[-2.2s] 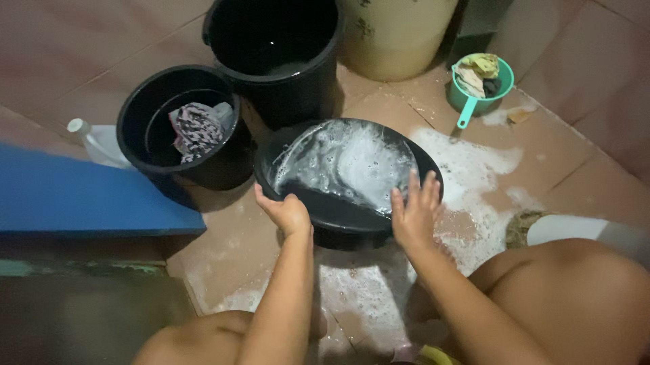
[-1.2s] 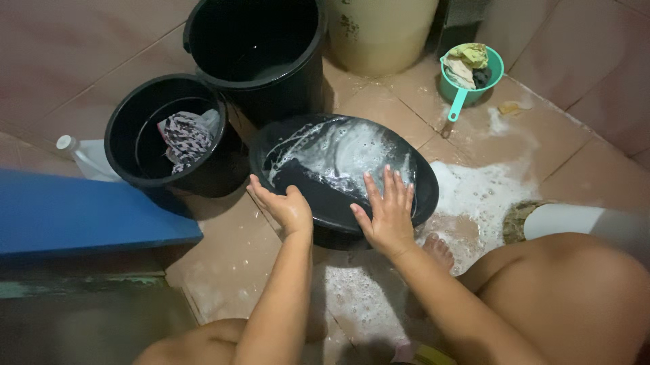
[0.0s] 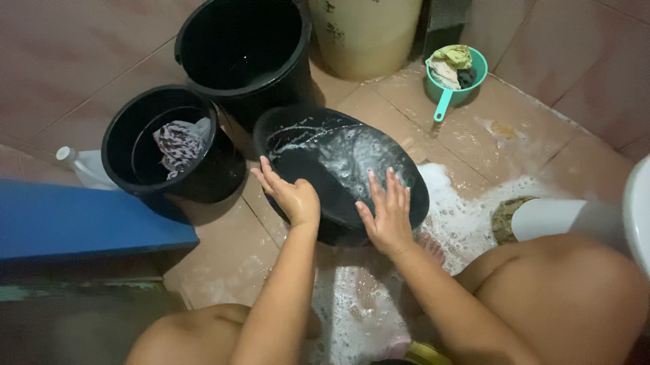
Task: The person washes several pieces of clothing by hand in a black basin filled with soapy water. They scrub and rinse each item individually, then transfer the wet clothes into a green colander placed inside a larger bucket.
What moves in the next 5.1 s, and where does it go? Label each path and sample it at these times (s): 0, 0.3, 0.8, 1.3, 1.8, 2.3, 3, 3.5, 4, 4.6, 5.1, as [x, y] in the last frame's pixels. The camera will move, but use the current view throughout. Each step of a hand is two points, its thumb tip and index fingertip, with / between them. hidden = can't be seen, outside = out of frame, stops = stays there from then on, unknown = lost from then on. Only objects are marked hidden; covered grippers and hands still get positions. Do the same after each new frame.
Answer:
black wash basin: [341, 174] [342, 172] [350, 165] [356, 157] [359, 150] [361, 161] [358, 155] [373, 158] [377, 157] [371, 157] [368, 159]
left hand: [295, 183]/[261, 156] [298, 178]/[265, 150] [316, 168]/[285, 135] [336, 157]/[310, 121] [363, 154]/[343, 114] [369, 148]/[375, 111] [394, 150]/[405, 112] [424, 164]/[438, 124] [429, 165]/[440, 124] [420, 164]/[427, 123] [409, 164]/[414, 123]
right hand: [358, 205]/[372, 173] [362, 203]/[375, 172] [380, 192]/[398, 165] [388, 184]/[405, 157] [394, 179]/[413, 151] [395, 178]/[421, 146] [393, 185]/[408, 152] [384, 190]/[412, 156] [379, 195]/[406, 157] [379, 195]/[406, 161] [376, 199]/[397, 166]

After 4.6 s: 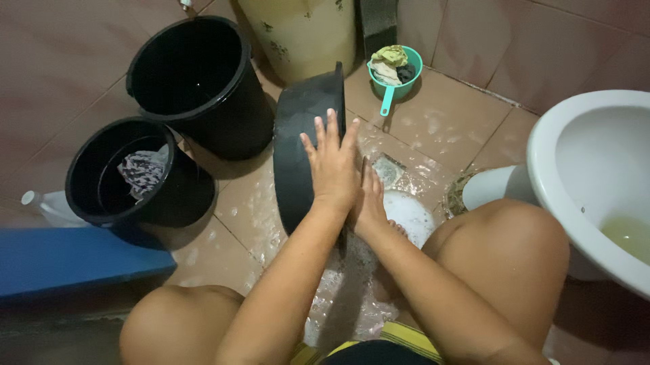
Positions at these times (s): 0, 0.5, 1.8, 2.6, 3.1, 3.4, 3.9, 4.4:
black wash basin: [310, 159] [307, 161] [593, 61] outside [624, 164] [624, 164] hidden hidden
left hand: [360, 159]/[356, 122] [350, 161]/[346, 123] [400, 62]/[352, 3] [545, 121]/[495, 74] [310, 121]/[293, 99] [183, 175]/[169, 162] [247, 139]/[242, 127] [313, 123]/[317, 110]
right hand: [333, 195]/[353, 159] [331, 199]/[346, 165] outside outside [371, 155]/[388, 88] [238, 187]/[225, 136] [323, 112]/[336, 93] [389, 120]/[409, 105]

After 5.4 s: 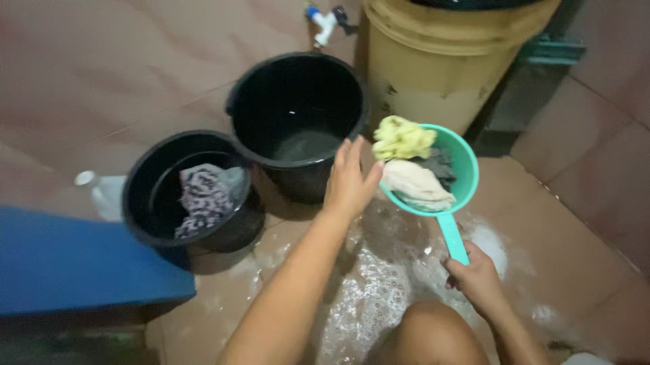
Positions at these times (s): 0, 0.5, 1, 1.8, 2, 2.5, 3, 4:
green dipper with wet clothes: [427, 169] [240, 168] [189, 201] [204, 204] [209, 201] [209, 201] [205, 191] [221, 202]
small black bucket: [193, 193] [193, 193] [193, 193] [193, 193] [193, 193] [193, 193] [193, 193] [206, 201]
left hand: [379, 164]/[357, 137] [211, 160]/[199, 149] [182, 219]/[182, 209] [159, 225]/[156, 236] [172, 216]/[152, 204] [181, 205]/[168, 203] [178, 212]/[187, 215] [151, 233]/[162, 256]
right hand: [444, 261]/[446, 255] [314, 229]/[316, 223] [228, 249]/[236, 244] [255, 245]/[256, 222] [268, 226]/[263, 205] [269, 192]/[270, 183] [224, 170]/[226, 159] [272, 188]/[267, 197]

